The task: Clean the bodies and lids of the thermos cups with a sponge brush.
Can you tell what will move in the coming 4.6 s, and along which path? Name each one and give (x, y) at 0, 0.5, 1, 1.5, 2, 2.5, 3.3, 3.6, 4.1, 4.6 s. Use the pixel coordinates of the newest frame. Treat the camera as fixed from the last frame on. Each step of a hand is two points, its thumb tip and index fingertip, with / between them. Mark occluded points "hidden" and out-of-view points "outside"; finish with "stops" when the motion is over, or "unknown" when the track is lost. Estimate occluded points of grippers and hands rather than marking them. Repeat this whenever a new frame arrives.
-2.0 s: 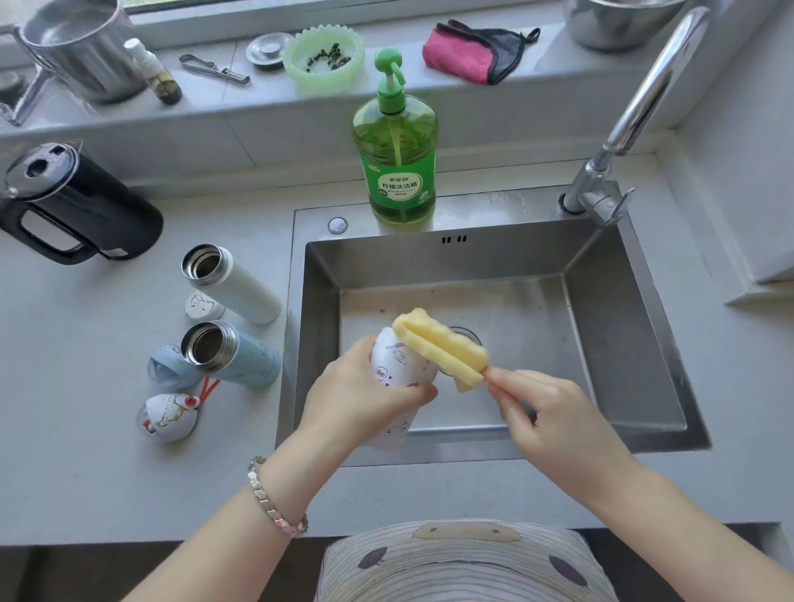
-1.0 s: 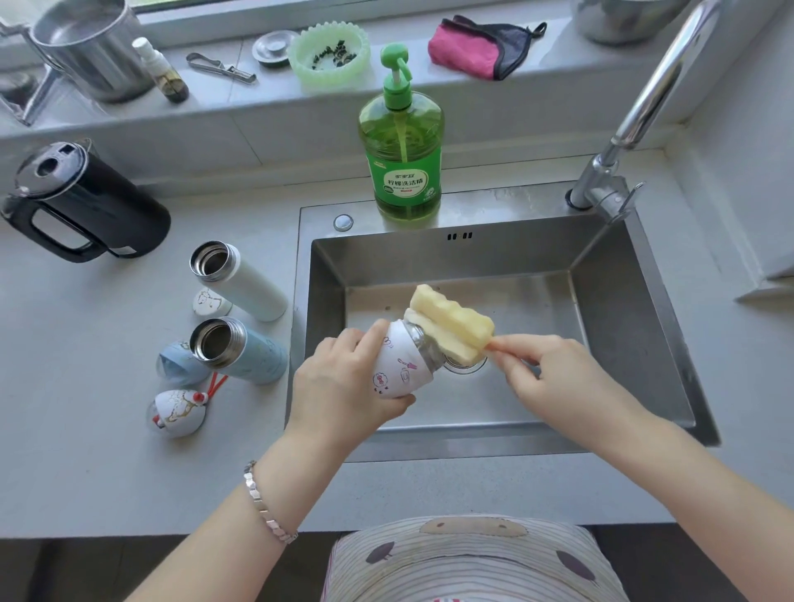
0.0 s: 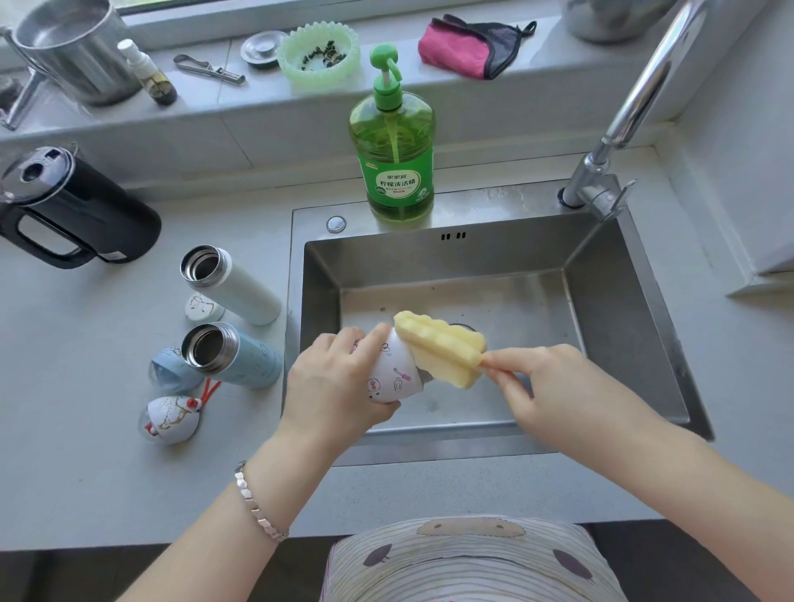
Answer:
yellow sponge brush with blue handle: (449, 351) (455, 327) (443, 333) (459, 336) (463, 369) (467, 362) (460, 372) (449, 379) (439, 367) (445, 386)
white patterned thermos body: (390, 369) (388, 367) (375, 366) (388, 358) (400, 384) (401, 385) (395, 384) (389, 390) (387, 389) (414, 397)
left hand: (392, 416)/(383, 330) (423, 384)/(390, 323) (407, 361)/(371, 329) (413, 394)/(391, 330) (399, 424)/(406, 343) (395, 418)/(403, 343) (394, 415)/(395, 342) (406, 426)/(398, 358) (411, 428)/(404, 361) (419, 434)/(415, 359)
right hand: (490, 364)/(466, 366) (486, 340)/(460, 351) (464, 354)/(442, 361) (489, 355)/(468, 365) (474, 363)/(503, 398) (479, 354)/(501, 382) (468, 367)/(499, 393) (491, 382)/(502, 410) (477, 350)/(491, 383) (459, 378)/(474, 406)

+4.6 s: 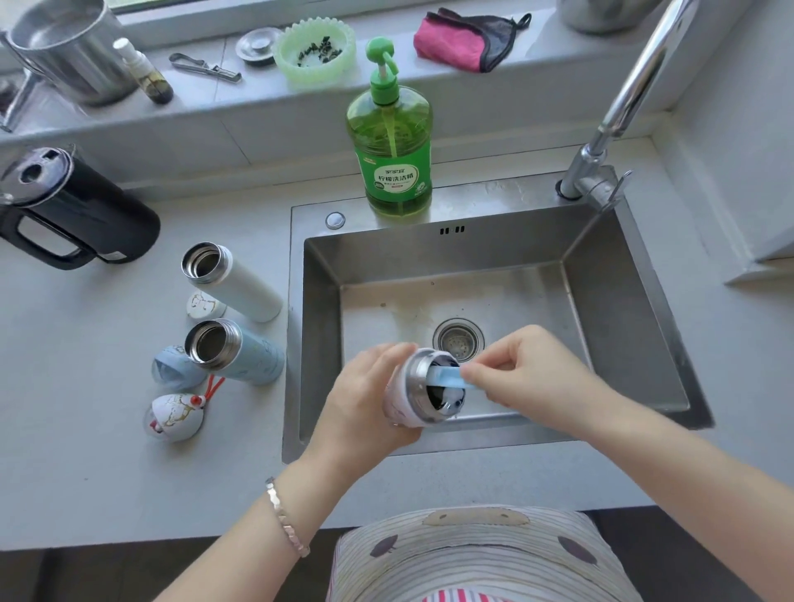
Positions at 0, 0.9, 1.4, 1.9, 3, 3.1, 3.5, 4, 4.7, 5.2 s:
yellow sponge brush with blue handle: (447, 376) (448, 366) (458, 372) (465, 363) (472, 367) (469, 361) (467, 371) (442, 367) (451, 360) (446, 366)
white patterned thermos body: (416, 389) (398, 387) (415, 392) (424, 375) (421, 377) (414, 378) (419, 381) (406, 389) (404, 384) (399, 379)
left hand: (421, 425)/(416, 351) (427, 427)/(398, 360) (441, 432)/(417, 359) (449, 407)/(428, 346) (442, 413)/(419, 342) (439, 411)/(418, 346) (441, 420)/(422, 353) (443, 425)/(410, 355) (422, 427)/(413, 352) (425, 425)/(414, 357)
right hand: (460, 368)/(476, 395) (493, 300)/(458, 345) (474, 298)/(457, 355) (499, 289)/(471, 344) (497, 307)/(477, 356) (509, 294)/(487, 346) (495, 308)/(473, 357) (485, 311)/(454, 356) (471, 289)/(463, 341) (466, 308)/(448, 354)

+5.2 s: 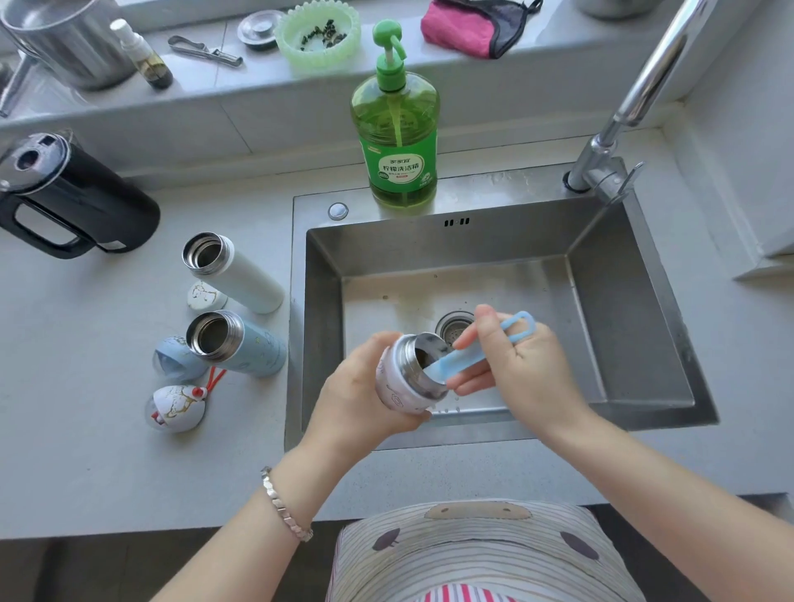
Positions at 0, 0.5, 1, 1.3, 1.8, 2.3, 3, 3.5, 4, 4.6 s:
yellow sponge brush with blue handle: (455, 361) (464, 334) (491, 298) (469, 277) (451, 278) (410, 338) (443, 347) (465, 340) (459, 332) (474, 301)
white patterned thermos body: (406, 374) (411, 359) (372, 325) (374, 310) (381, 322) (365, 336) (365, 336) (365, 336) hidden hidden
white domed lid with red loop: (176, 407) (176, 407) (176, 407) (176, 407) (176, 407) (184, 398) (298, 420) (421, 348) (419, 344) (413, 316)
left hand: (432, 420)/(422, 352) (428, 397)/(418, 336) (399, 338)/(369, 299) (393, 318)/(372, 296) (389, 336)/(367, 307) (222, 407)/(178, 391) (315, 441)/(273, 402) (455, 383)/(430, 327) (457, 376)/(433, 314) (456, 341)/(407, 297)
right hand: (476, 302)/(457, 349) (521, 268)/(496, 310) (562, 257)/(533, 283) (524, 244)/(501, 266) (497, 259)/(485, 267) (468, 384)/(442, 370) (477, 394)/(462, 391) (496, 380)/(471, 346) (494, 371)/(470, 343) (506, 348)/(484, 319)

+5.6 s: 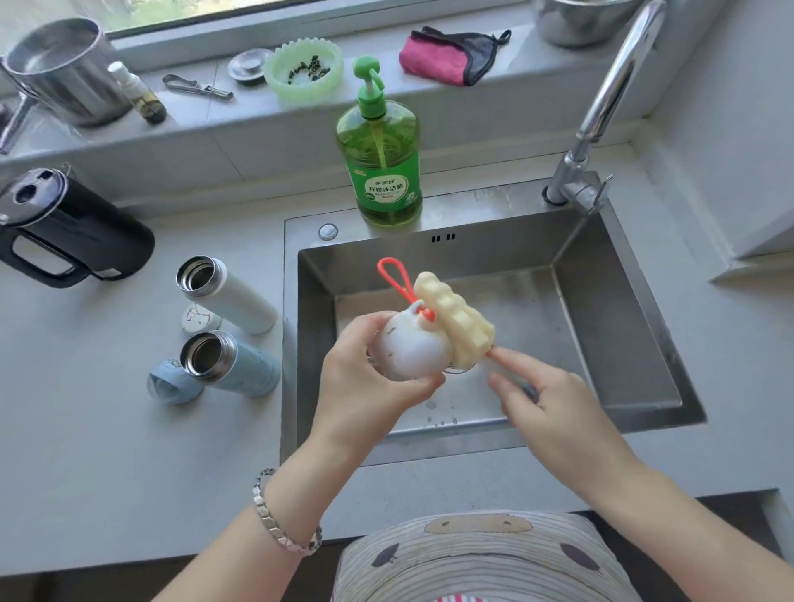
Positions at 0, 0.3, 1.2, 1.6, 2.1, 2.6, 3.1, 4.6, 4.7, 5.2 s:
yellow sponge brush with blue handle: (460, 326) (454, 322) (447, 319) (425, 365) (440, 359) (446, 330) (454, 305) (443, 335) (435, 360) (440, 342)
white domed lid with red loop: (411, 345) (401, 333) (400, 339) (393, 344) (386, 337) (378, 313) (394, 318) (396, 334) (401, 312) (397, 322)
left hand: (447, 380)/(416, 326) (449, 363)/(411, 314) (422, 370)/(412, 316) (426, 375)/(425, 328) (414, 370)/(410, 319) (415, 337)/(383, 301) (429, 353)/(394, 289) (428, 366)/(409, 311) (421, 359)/(401, 304) (429, 360)/(413, 304)
right hand: (487, 371)/(462, 350) (473, 367)/(458, 349) (468, 368)/(449, 355) (453, 398)/(435, 396) (465, 392)/(453, 384) (461, 372)/(445, 369) (467, 348)/(452, 340) (473, 382)/(454, 368) (472, 394)/(451, 384) (469, 375)/(461, 384)

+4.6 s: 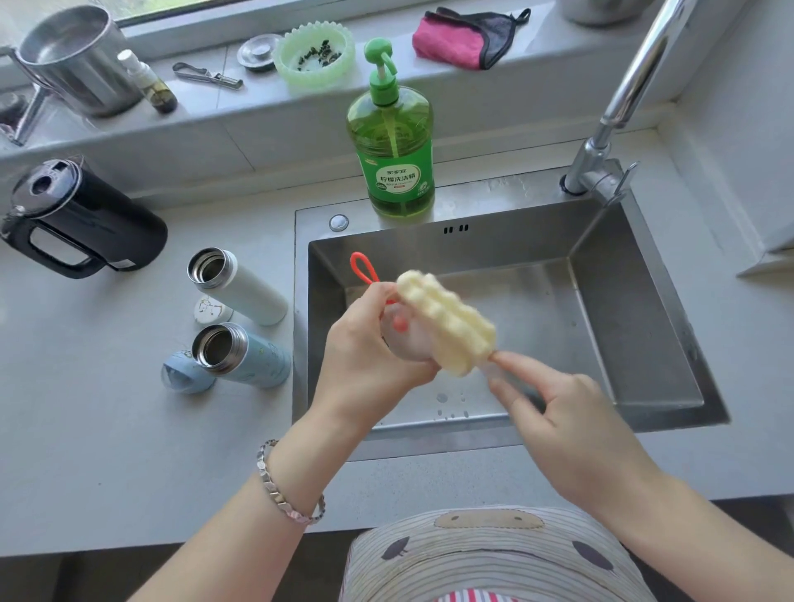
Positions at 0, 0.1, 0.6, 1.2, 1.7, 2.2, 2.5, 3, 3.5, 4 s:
yellow sponge brush with blue handle: (455, 330) (447, 357) (453, 338) (450, 351) (454, 315) (478, 306) (472, 321) (495, 321) (509, 317) (488, 324)
white domed lid with red loop: (407, 329) (412, 306) (408, 316) (415, 301) (396, 311) (410, 317) (407, 318) (425, 323) (463, 375) (447, 383)
left hand: (440, 362)/(421, 306) (433, 355)/(413, 299) (441, 356)/(424, 299) (428, 347)/(416, 291) (441, 347)/(402, 289) (427, 317)/(401, 301) (429, 313)/(407, 301) (448, 345)/(414, 297) (474, 383)/(464, 342) (463, 398)/(431, 336)
right hand: (487, 379)/(467, 364) (485, 392)/(464, 382) (483, 373)/(474, 383) (483, 389)/(467, 394) (482, 354)/(463, 349) (489, 346)/(472, 343) (488, 367)/(470, 357) (507, 346)/(491, 337) (486, 375)/(484, 366) (479, 393)/(471, 365)

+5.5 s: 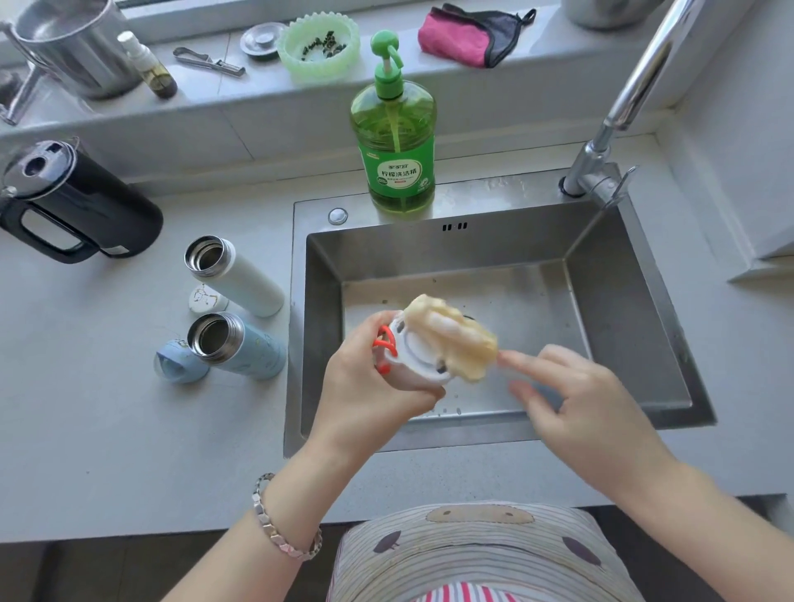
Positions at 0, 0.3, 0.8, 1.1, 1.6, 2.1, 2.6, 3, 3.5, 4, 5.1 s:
yellow sponge brush with blue handle: (459, 340) (483, 327) (440, 342) (448, 334) (438, 330) (449, 360) (442, 362) (472, 313) (457, 289) (420, 305) (453, 339)
white domed lid with red loop: (409, 353) (411, 336) (402, 351) (403, 348) (391, 349) (378, 344) (372, 352) (351, 331) (385, 326) (375, 327) (375, 327)
light blue thermos body: (237, 346) (237, 346) (237, 346) (237, 346) (237, 346) (237, 346) (237, 346) (237, 346) (237, 346) (248, 335) (468, 327)
left hand: (441, 390)/(418, 324) (440, 375)/(416, 310) (444, 381)/(421, 316) (441, 386)/(413, 318) (433, 379)/(403, 314) (414, 371)/(386, 318) (405, 375)/(364, 317) (371, 340)/(349, 316) (387, 339)/(378, 311) (248, 352)/(239, 332) (438, 352)/(445, 347)
right hand: (513, 388)/(487, 358) (537, 379)/(509, 349) (501, 386)/(474, 358) (496, 375)/(471, 354) (486, 367)/(458, 346) (493, 399)/(464, 378) (481, 385)/(456, 370) (502, 334)/(483, 321) (481, 308)/(468, 296) (444, 334)/(431, 315) (494, 378)/(483, 385)

